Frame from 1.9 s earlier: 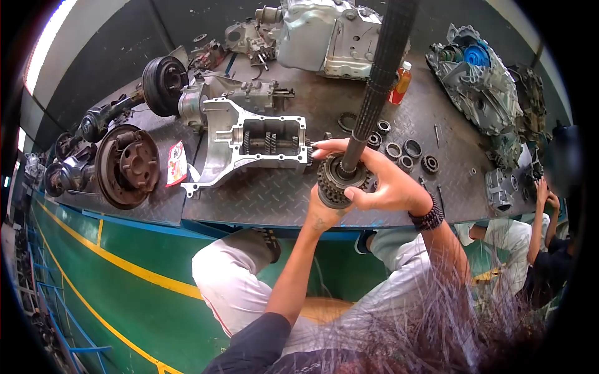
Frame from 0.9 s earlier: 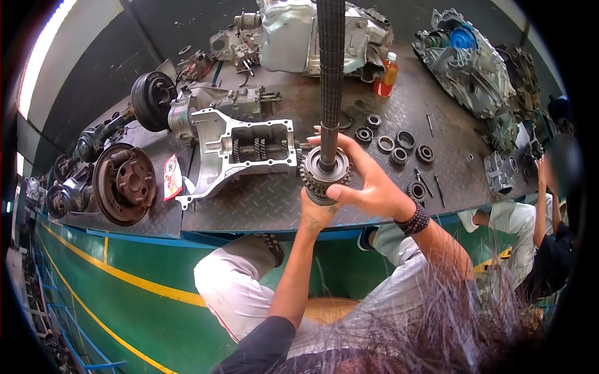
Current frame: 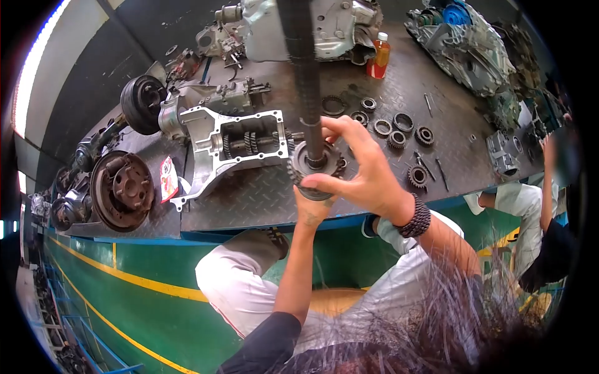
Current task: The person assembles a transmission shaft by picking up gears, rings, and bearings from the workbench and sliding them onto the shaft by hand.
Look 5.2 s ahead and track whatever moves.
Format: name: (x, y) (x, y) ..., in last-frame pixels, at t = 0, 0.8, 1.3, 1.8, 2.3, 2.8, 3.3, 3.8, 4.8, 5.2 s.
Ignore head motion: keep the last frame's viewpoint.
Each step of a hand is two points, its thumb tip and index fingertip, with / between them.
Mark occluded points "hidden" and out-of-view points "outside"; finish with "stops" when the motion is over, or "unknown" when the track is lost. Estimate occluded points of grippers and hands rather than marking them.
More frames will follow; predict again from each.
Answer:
long splined transmission shaft with gears: (314, 142) (287, 149) (283, 148) (292, 149) (282, 155) (290, 153) (313, 144) (316, 141) (298, 144) (306, 141)
small dark steel gear: (359, 119) (359, 119) (359, 119) (358, 123) (394, 97) (454, 110) (409, 130) (390, 131) (355, 134) (355, 134)
left hand: (343, 178)/(323, 151) (336, 183)/(317, 159) (334, 183)/(316, 159) (339, 183)/(318, 157) (334, 185)/(315, 162) (338, 183)/(319, 158) (341, 182)/(324, 161) (342, 180)/(329, 162) (341, 183)/(317, 157) (341, 182)/(320, 160)
right hand: (308, 186)/(315, 117) (356, 155)/(349, 135) (374, 146)/(372, 132) (358, 133)/(361, 116) (395, 85)/(388, 84) (458, 96)/(452, 94) (409, 111)/(397, 121) (398, 115)/(378, 122) (364, 124)/(367, 110) (416, 136)/(423, 119)

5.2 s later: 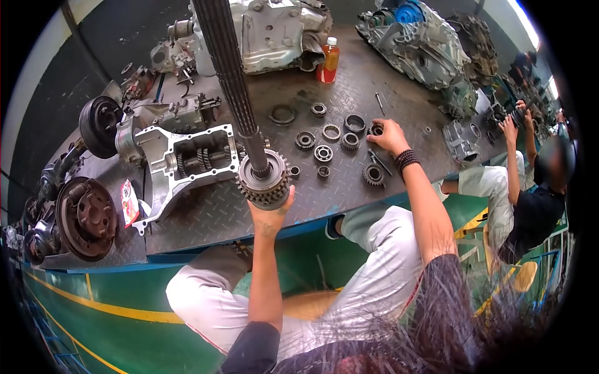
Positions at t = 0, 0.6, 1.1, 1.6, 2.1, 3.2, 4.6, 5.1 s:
long splined transmission shaft with gears: (256, 152) (257, 150) (259, 154) (268, 154) (260, 155) (269, 156) (272, 132) (271, 136)
dark splined synchronizer hub: (376, 132) (367, 101) (340, 137) (337, 134) (334, 139) (342, 149) hidden hidden
left hand: (294, 189)/(271, 169) (295, 190)/(271, 166) (294, 189)/(273, 168) (298, 189)/(278, 170) (294, 187)/(274, 170) (296, 192)/(277, 171) (293, 186)/(281, 172) (295, 191)/(283, 176)
right hand: (369, 135)/(375, 118) (380, 88)/(357, 83) (335, 153)/(327, 130) (346, 118)/(331, 126) (338, 136)/(328, 127) (335, 163)/(342, 140) unknown

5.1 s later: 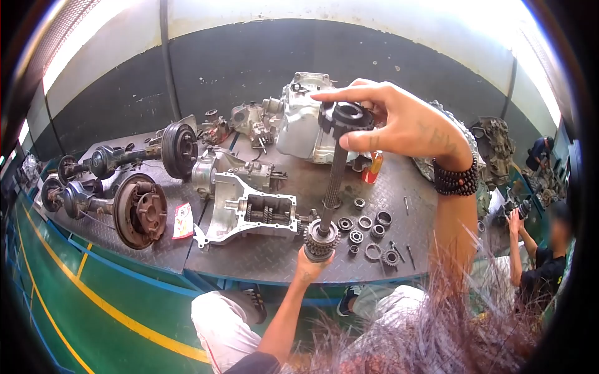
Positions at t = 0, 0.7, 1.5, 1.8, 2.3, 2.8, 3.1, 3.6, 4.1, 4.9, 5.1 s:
long splined transmission shaft with gears: (328, 212) (334, 210) (336, 211) (332, 212) (326, 215) (327, 216) (333, 215) (337, 215) (322, 214) (312, 215) (309, 218)
dark splined synchronizer hub: (346, 118) (317, 225) (322, 225) (328, 226) (323, 227) (323, 228) (328, 228) (332, 228) (320, 227) (313, 228) (310, 229)
toothed steel ring gear: (373, 252) (373, 252) (373, 252) (373, 252) (374, 247) (377, 110) (332, 185) (323, 223) (322, 222) (313, 230) (312, 230)
right hand: (341, 153)/(315, 96) (326, 246)/(310, 213) (321, 245)/(316, 210) (353, 223)/(346, 191) (372, 256)/(372, 237) (387, 111)/(368, 90) (335, 209)/(338, 143) (323, 239)/(317, 203) (316, 240)/(328, 210) (367, 197)/(369, 184) (355, 252)/(352, 242)

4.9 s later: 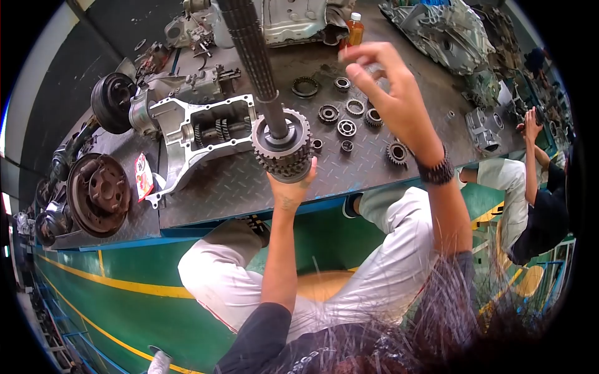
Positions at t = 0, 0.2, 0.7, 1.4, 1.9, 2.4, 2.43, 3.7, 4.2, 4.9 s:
small needle roller bearing: (347, 147) (347, 147) (343, 140) (371, 110) (368, 117) (365, 133) (363, 134) (371, 144) stops
large dark synchronizer sleeve ring: (305, 87) (305, 87) (305, 87) (305, 87) (305, 87) (305, 87) (305, 87) (305, 87) (305, 87) (337, 17)
right hand: (351, 75)/(350, 53) (349, 153)/(341, 140) (337, 135)/(332, 138) (371, 106)/(366, 105) (367, 106)/(357, 113) (362, 141)/(357, 129) (362, 141)/(358, 128) (379, 101)/(385, 89) (307, 95)/(309, 67) outside

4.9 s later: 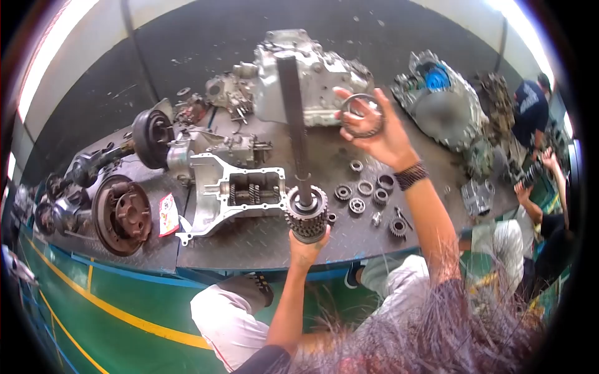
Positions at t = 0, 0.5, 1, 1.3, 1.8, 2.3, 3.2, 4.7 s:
long splined transmission shaft with gears: (304, 187) (318, 182) (327, 180) stops
dark splined synchronizer hub: (306, 201) (316, 199) (324, 198) stops
toothed steel ring gear: (306, 203) (316, 201) (322, 205) stops
large dark synchronizer sleeve ring: (361, 116) (272, 66) (297, 214) (299, 213) (300, 211) (304, 209) (306, 204) (307, 216)
right hand: (381, 88)/(338, 94) (267, 101)/(279, 55) (308, 236)/(301, 149) (316, 236)/(291, 168) (302, 233)/(304, 175) (309, 233)/(306, 178) (307, 224)/(322, 175) (303, 233)/(313, 175)

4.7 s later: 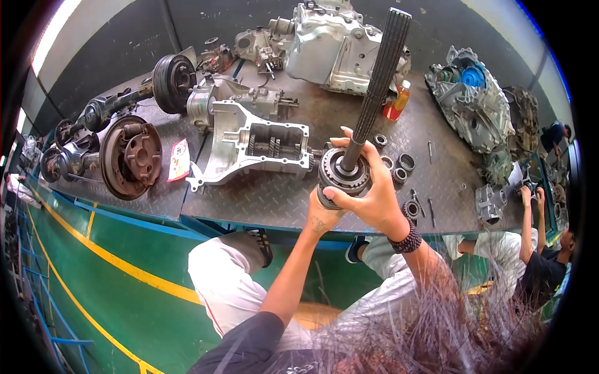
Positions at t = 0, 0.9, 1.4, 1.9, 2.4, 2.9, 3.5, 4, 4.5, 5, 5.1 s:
long splined transmission shaft with gears: (354, 151) (347, 148) (347, 146) (348, 142) (381, 151) (365, 145) (353, 134) stops
dark splined synchronizer hub: (346, 167) (341, 164) (345, 162) (348, 158) (397, 167) (378, 165) (367, 160) stops
toothed steel ring gear: (343, 172) (340, 167) (344, 166) (348, 161) (399, 169) (380, 168) (369, 164) stops
large dark synchronizer sleeve ring: (343, 172) (341, 168) (344, 168) (348, 164) (400, 170) (381, 170) (371, 166) stops
left hand: (355, 197)/(346, 175) (356, 199)/(346, 176) (303, 196)/(271, 138) (353, 72)/(379, 93) (352, 129)/(378, 142) (334, 102)/(362, 119) (325, 91)/(357, 102) (322, 93)/(356, 104) (320, 92)/(355, 102) (314, 90)/(354, 103) (315, 90)/(355, 103)
right hand: (328, 193)/(347, 134) (328, 199)/(339, 151) (333, 196)/(337, 147) (339, 196)/(326, 153) (429, 129)/(409, 121) (421, 158)/(429, 153) (432, 155)/(435, 152) stops

